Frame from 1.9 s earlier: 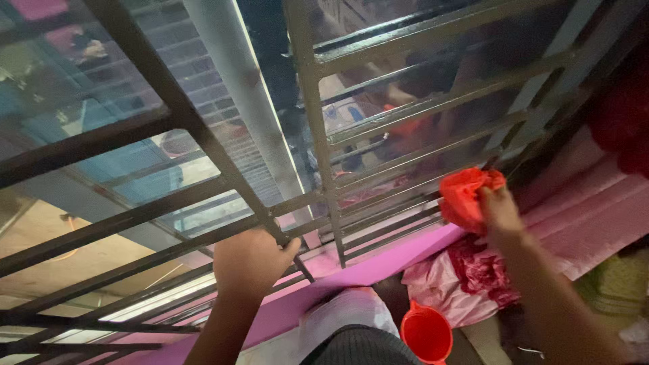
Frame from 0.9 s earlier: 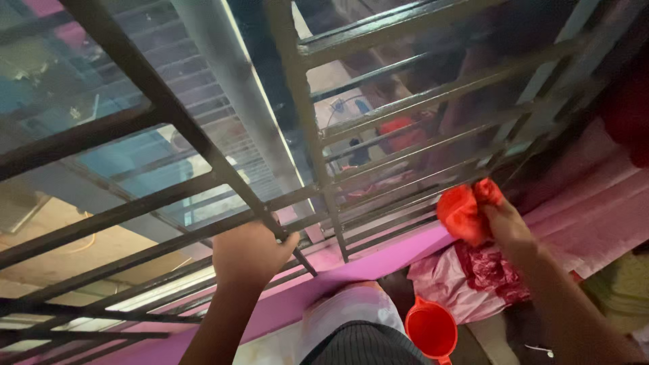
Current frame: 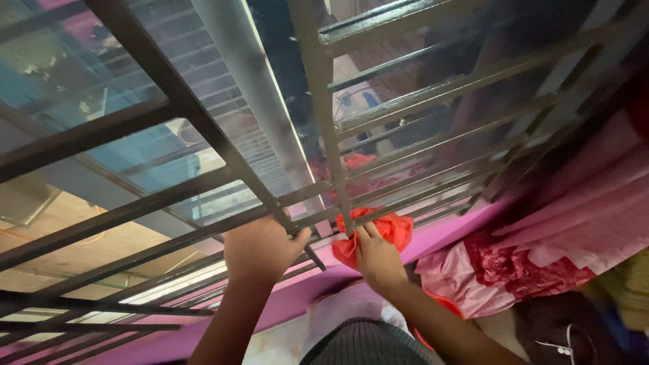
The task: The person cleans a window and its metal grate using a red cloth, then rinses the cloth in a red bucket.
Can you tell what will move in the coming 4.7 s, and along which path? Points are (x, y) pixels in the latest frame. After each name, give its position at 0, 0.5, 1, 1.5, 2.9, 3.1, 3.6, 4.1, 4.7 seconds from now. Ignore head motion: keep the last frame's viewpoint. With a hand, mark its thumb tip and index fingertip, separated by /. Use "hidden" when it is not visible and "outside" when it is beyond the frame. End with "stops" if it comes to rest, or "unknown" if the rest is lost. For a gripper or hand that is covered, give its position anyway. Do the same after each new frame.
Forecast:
red cloth: (373, 233) (457, 217) (414, 206) (489, 194) (465, 204) (431, 213) (411, 244) (462, 205) (409, 229)
right hand: (358, 244)/(356, 221) (471, 220)/(458, 200) (406, 233)/(407, 198) (480, 205)/(499, 188) (459, 214)/(456, 187) (441, 250)/(420, 212) (417, 232)/(427, 233) (471, 187)/(451, 187) (422, 232)/(405, 205)

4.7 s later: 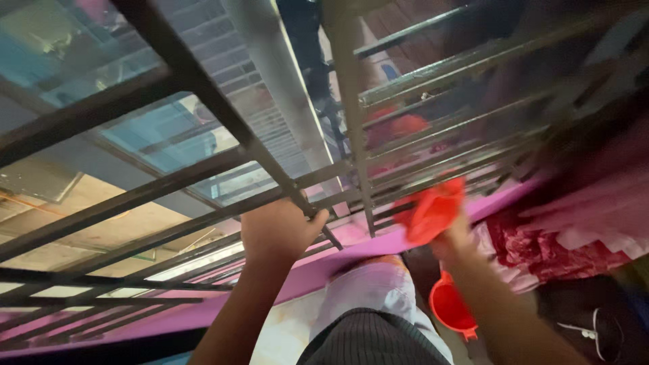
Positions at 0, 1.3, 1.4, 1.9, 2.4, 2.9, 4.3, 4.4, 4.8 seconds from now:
red cloth: (433, 211) (438, 225) (433, 230) (429, 232) (402, 228) (490, 208) (470, 192) (457, 196) (464, 197)
right hand: (448, 214)/(430, 185) (454, 209)/(465, 194) (441, 222)/(453, 198) (446, 218)/(452, 200) (386, 249)/(380, 222) (501, 214)/(504, 193) (479, 180)/(478, 170) (466, 185)/(466, 174) (465, 194)/(462, 186)

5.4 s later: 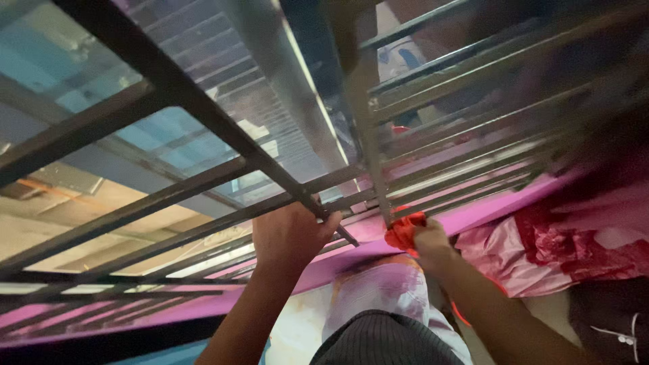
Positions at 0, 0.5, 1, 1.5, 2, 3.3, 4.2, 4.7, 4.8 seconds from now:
red cloth: (405, 229) (598, 141) (597, 161) (606, 157) outside outside (509, 175) (417, 182) (407, 182)
right hand: (398, 228)/(397, 221) (590, 156)/(617, 131) (548, 165)/(594, 126) (545, 164)/(614, 126) outside outside (532, 183)/(525, 169) (422, 189)/(414, 169) (404, 202)/(404, 177)

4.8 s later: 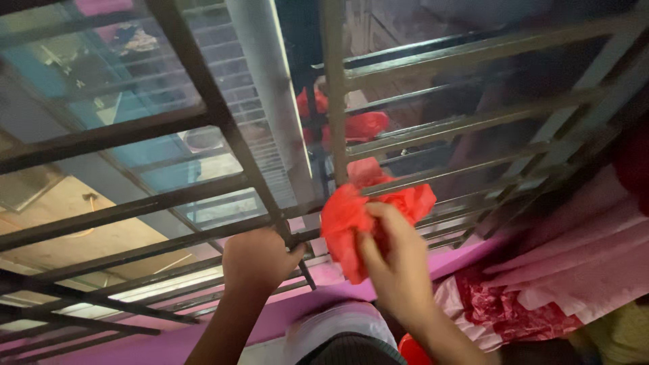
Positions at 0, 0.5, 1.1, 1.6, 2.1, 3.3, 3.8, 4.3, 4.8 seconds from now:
red cloth: (367, 218) (402, 201) (374, 203) (347, 260) (298, 227) (306, 255) (316, 249) (309, 252) (315, 251)
left hand: (304, 249)/(275, 255) (303, 247)/(278, 249) (306, 246)/(277, 252) (299, 250)/(279, 247) (274, 263)/(269, 251) (250, 264)/(258, 248) (254, 259)/(255, 246) stops
right hand: (364, 234)/(365, 214) (390, 233)/(387, 203) (367, 246)/(358, 217) (362, 296)/(351, 266) (292, 249)/(282, 204) (298, 272)/(293, 226) (308, 264)/(308, 221) (303, 270)/(297, 222) (310, 272)/(306, 227)

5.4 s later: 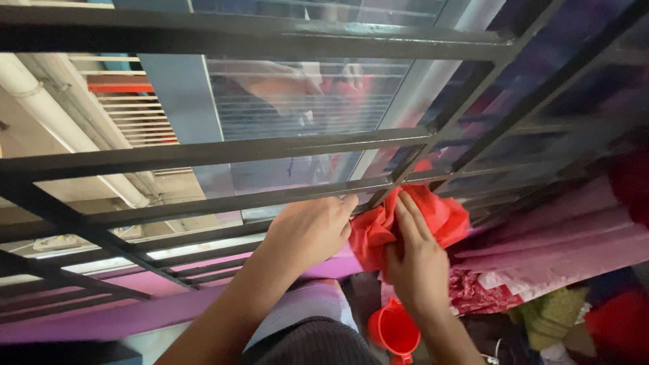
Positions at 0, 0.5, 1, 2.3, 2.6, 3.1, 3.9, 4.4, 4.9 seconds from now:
red cloth: (408, 224) (407, 224) (391, 229) (483, 310) (479, 327) (462, 336) (412, 344) (390, 326) (375, 327)
left hand: (344, 223)/(341, 212) (343, 225)/(341, 213) (303, 228)/(304, 210) (493, 312)/(466, 262) (475, 317)/(472, 288) (455, 324)/(462, 306) (386, 322)/(385, 314) (383, 310)/(379, 310) (371, 307)/(370, 307)
right hand: (392, 241)/(399, 195) (396, 246)/(397, 198) (384, 248)/(390, 199) (493, 306)/(463, 284) (495, 343)/(506, 312) (475, 352)/(475, 328) (423, 333)/(428, 354) (391, 328)/(390, 328) (371, 334)/(382, 319)

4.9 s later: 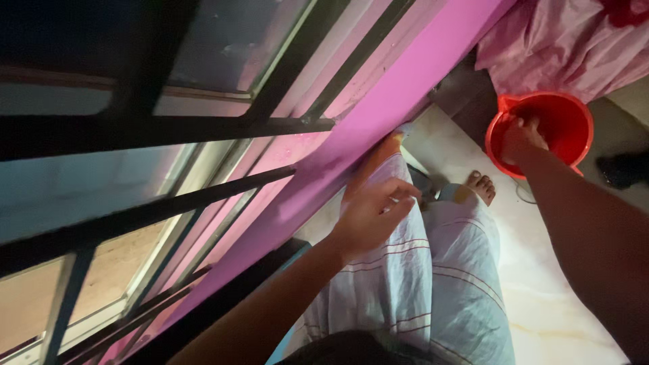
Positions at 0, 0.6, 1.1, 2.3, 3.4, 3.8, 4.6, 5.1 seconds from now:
red cloth: (510, 137) (511, 125) (515, 123) (527, 136) (525, 136) (540, 142) (565, 147) (572, 141)
left hand: (412, 202)/(417, 194) (413, 193)/(419, 191) (399, 184)/(405, 182) (397, 180)/(405, 183) (406, 194)/(418, 194) (448, 196)/(458, 194) (560, 151)/(551, 123) (580, 152)/(578, 140)
right hand: (506, 152)/(522, 119) (501, 129)/(517, 115) (504, 132)/(516, 115) (537, 128)/(540, 114) (536, 110)/(524, 107) (558, 117)/(541, 113) (611, 102)/(577, 106) (610, 99)/(581, 111)

